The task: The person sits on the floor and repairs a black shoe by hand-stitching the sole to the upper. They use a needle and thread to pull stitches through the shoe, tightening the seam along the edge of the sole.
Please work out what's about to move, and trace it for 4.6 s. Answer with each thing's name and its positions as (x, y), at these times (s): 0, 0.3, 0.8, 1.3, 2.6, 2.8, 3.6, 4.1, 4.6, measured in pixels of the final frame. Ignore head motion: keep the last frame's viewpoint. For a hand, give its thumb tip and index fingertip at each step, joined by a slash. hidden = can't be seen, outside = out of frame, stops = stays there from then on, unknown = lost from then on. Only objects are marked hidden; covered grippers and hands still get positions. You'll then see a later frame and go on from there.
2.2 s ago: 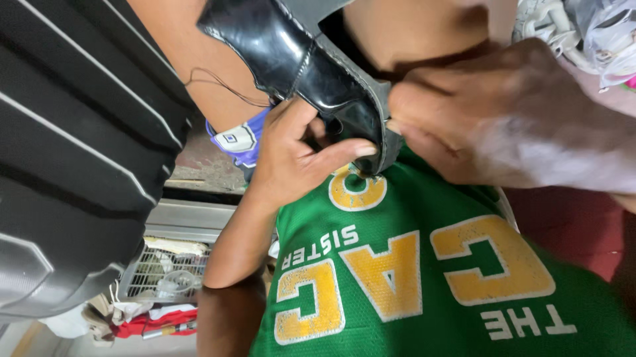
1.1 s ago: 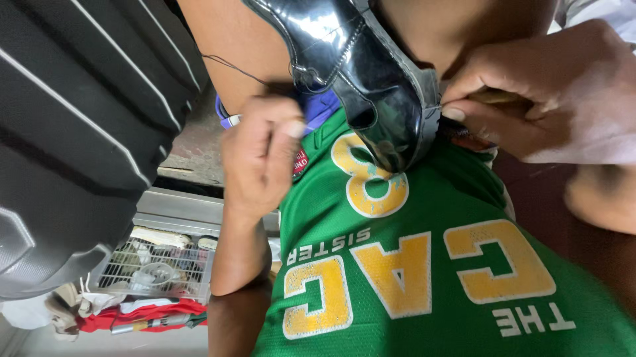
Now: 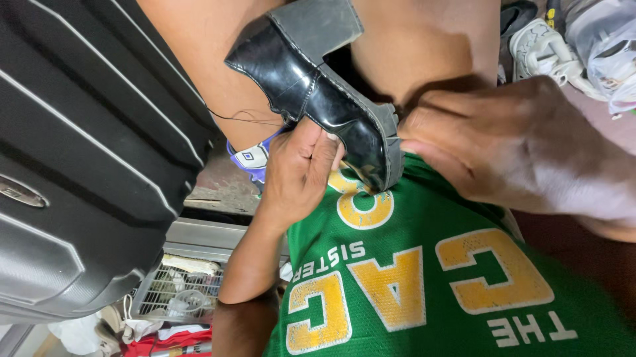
black heeled shoe: (318, 84) (315, 85) (322, 82) (316, 90) (317, 70) (316, 66) (315, 67) (314, 58) (305, 60)
wooden-handled stitching awl: (399, 139) (396, 136) (398, 132) (456, 106) (430, 116) (461, 116) (432, 122) hidden hidden
black thread: (243, 118) (242, 113) (250, 114) (242, 121) (249, 106) (249, 105) (240, 105) (346, 125) (235, 107)
left hand: (334, 132)/(340, 137) (338, 139)/(339, 148) (346, 140)/(328, 150) (342, 142)/(343, 139) (352, 114)/(345, 105) (380, 118)/(375, 95) (350, 115)/(341, 104) (326, 119)/(323, 91) (324, 114)/(319, 87)
right hand: (422, 167)/(414, 138) (429, 154)/(417, 139) (437, 154)/(439, 126) (432, 130)/(502, 105) (408, 110)/(414, 99) (426, 116)/(428, 105) (413, 139)/(419, 121) (402, 112)/(394, 102) (411, 118)/(406, 102)

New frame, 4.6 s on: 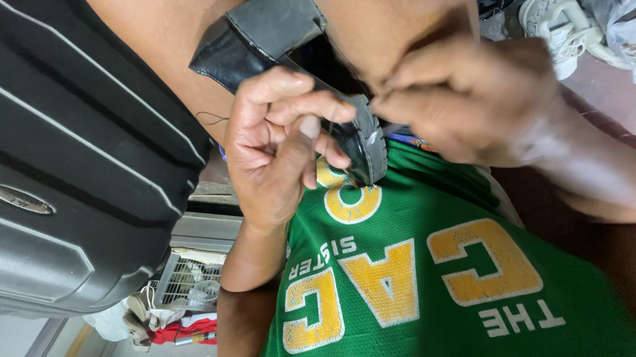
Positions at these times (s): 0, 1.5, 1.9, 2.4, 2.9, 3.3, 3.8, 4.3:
black heeled shoe: (282, 63) (281, 85) (281, 72) (294, 85) (298, 82) (301, 82) (297, 79) (307, 79)
wooden-handled stitching awl: hidden hidden (416, 138) (424, 125) (434, 127) (400, 124) (476, 66) (410, 70)
black thread: (214, 119) (234, 116) (223, 116) (251, 117) (240, 116) (262, 111) (244, 138) (229, 140)
left hand: (308, 118)/(299, 91) (403, 162)/(353, 47) (345, 154)/(330, 122) (324, 134)/(316, 114) (320, 143)/(294, 166) (235, 153)/(232, 180) (325, 133)/(312, 122) (331, 128)/(300, 151)
right hand: (403, 114)/(395, 98) (481, 73)/(471, 58) (423, 136)/(403, 109) (438, 123)/(441, 111) (393, 182)/(394, 112) (356, 160)/(363, 100) (436, 92)/(420, 49) (368, 83)/(380, 74)

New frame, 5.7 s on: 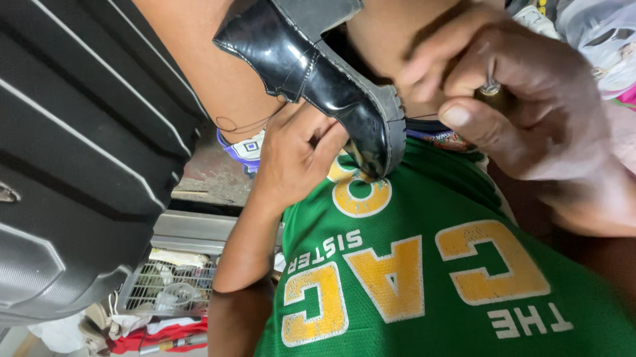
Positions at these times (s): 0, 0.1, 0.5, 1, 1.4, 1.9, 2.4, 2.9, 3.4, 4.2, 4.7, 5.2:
wooden-handled stitching awl: (491, 89) (457, 90) (408, 106) (402, 109) (398, 111) (394, 114) (392, 116) (389, 115) (406, 107) (435, 93) (443, 94) (401, 112)
black thread: (243, 127) (240, 126) (247, 129) (246, 120) (241, 122) (241, 124) (242, 127) (247, 123) (245, 123) (262, 110) (275, 100) (255, 122)
left hand: (345, 124)/(334, 125) (354, 126)/(348, 117) (359, 132)/(351, 128) (329, 126)/(344, 114) (352, 129)/(347, 109) (356, 134)/(349, 114) (349, 138)/(348, 114) (350, 133)/(354, 113) (350, 126)/(347, 112) (284, 145)/(285, 130) (265, 144)/(271, 155) (344, 129)/(352, 117)
right hand: (433, 110)/(446, 110) (414, 105)/(425, 117) (377, 116)/(405, 119) (507, 47)/(476, 49) (438, 123)/(410, 102) (444, 130)/(408, 99) (437, 118)/(409, 104) (413, 122)/(413, 107) (396, 114)/(404, 106) (414, 111)/(419, 94) (426, 116)/(420, 99) (421, 129)/(416, 110)

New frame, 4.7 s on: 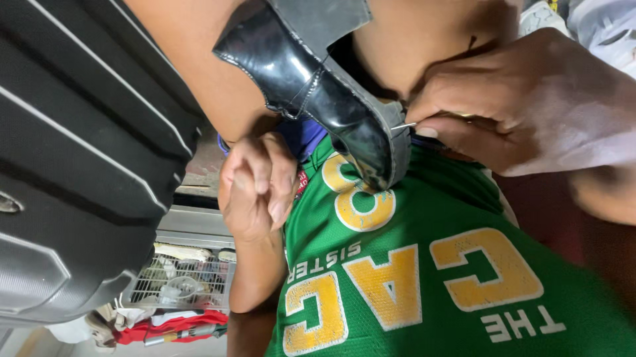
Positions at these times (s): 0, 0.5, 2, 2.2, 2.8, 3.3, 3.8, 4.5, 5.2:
black heeled shoe: (322, 79) (322, 86) (308, 83) (305, 82) (304, 89) (311, 91) (311, 91) (322, 84) (327, 83)
wooden-handled stitching awl: (449, 115) (406, 132) (466, 112) (460, 120) (441, 145) (506, 44) (462, 134) (429, 119) (429, 120)
black thread: (278, 119) (259, 138) (420, 105) (423, 98) (372, 150) (389, 101) (395, 88) (260, 135) (248, 147)
left hand: (268, 163)/(274, 173) (348, 145)/(356, 134) (409, 146)/(402, 127) (378, 139)/(377, 132) (402, 167)/(403, 76) (410, 176)/(373, 60) (309, 153)/(322, 141) (232, 151)/(237, 183) (152, 162)/(169, 194)
right hand: (431, 136)/(426, 118) (426, 151)/(421, 131) (443, 140)/(501, 116) (415, 174)/(418, 119) (407, 160)/(411, 147) (505, 62)/(499, 40) (457, 142)/(434, 100) (375, 157)/(388, 89) (375, 151)/(388, 89)

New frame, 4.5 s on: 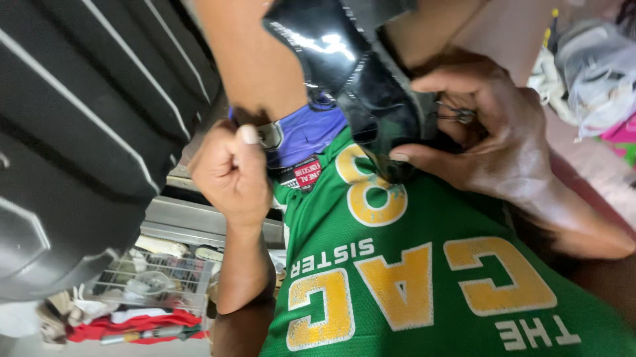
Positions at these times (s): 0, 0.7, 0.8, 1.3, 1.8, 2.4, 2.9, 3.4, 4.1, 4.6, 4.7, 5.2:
black heeled shoe: (360, 69) (366, 69) (360, 66) (353, 67) (353, 75) (351, 69) (365, 69) (349, 64) (341, 95) (374, 78) (378, 74) (392, 41)
wooden-handled stitching awl: (463, 116) (464, 117) (462, 116) (451, 117) (504, 127) (514, 108) hidden hidden (495, 94) (448, 125) (452, 121) (455, 101)
black thread: (283, 115) (253, 133) (258, 123) (429, 45) (428, 65) (283, 98) (282, 99) hidden hidden hidden hidden hidden
left hand: (253, 127)/(250, 162) (148, 134)/(163, 171) (162, 123)/(163, 159) (365, 119)/(337, 140) (358, 114)/(323, 144) (358, 127)/(359, 118) (376, 137)/(351, 146) (381, 127)/(383, 116) (345, 147)/(352, 128) (351, 140)/(363, 127) (355, 137)/(363, 124) (362, 107)/(367, 98)
right hand: (399, 150)/(428, 82) (401, 145)/(430, 81) (401, 142)/(428, 80) (400, 148)/(416, 88) (464, 146)/(449, 63) (472, 123)/(481, 120) (404, 117)/(424, 122) (515, 41)/(494, 82) (480, 104)/(470, 94) (398, 144)/(414, 126) (404, 137)/(421, 122) (404, 118)/(418, 113)

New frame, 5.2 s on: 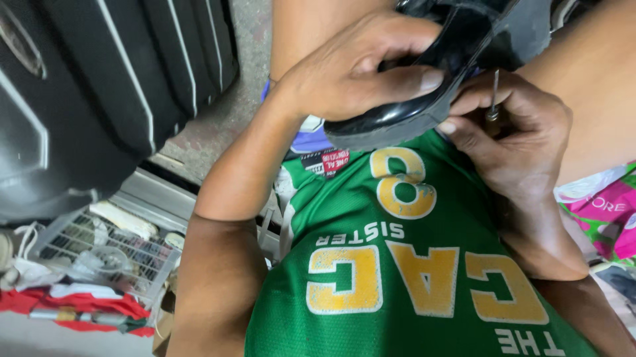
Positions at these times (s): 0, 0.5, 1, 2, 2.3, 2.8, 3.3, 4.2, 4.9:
black heeled shoe: (463, 42) (466, 34) (466, 28) (463, 35) (462, 36) (446, 19) (384, 44) (380, 56) (397, 47)
wooden-handled stitching awl: (492, 113) (488, 110) (488, 105) (480, 107) (477, 104) (476, 83) (490, 109) (496, 126) hidden
black thread: hidden hidden hidden hidden hidden hidden (289, 98) (294, 84) (304, 81)
left hand: (429, 85)/(424, 86) (428, 82)/(424, 83) (430, 74)/(430, 79) (432, 79)/(420, 81) (431, 79)/(420, 79) (423, 56)/(426, 57) (394, 67)/(402, 72) (382, 86)/(391, 79) (389, 78)/(404, 74)
right hand: (440, 120)/(455, 117) (433, 121)/(452, 109) (433, 115)/(450, 105) (430, 114)/(449, 105) (427, 113)/(447, 104) (432, 94)/(457, 81) (451, 106)/(463, 114) (469, 119)/(470, 128) outside

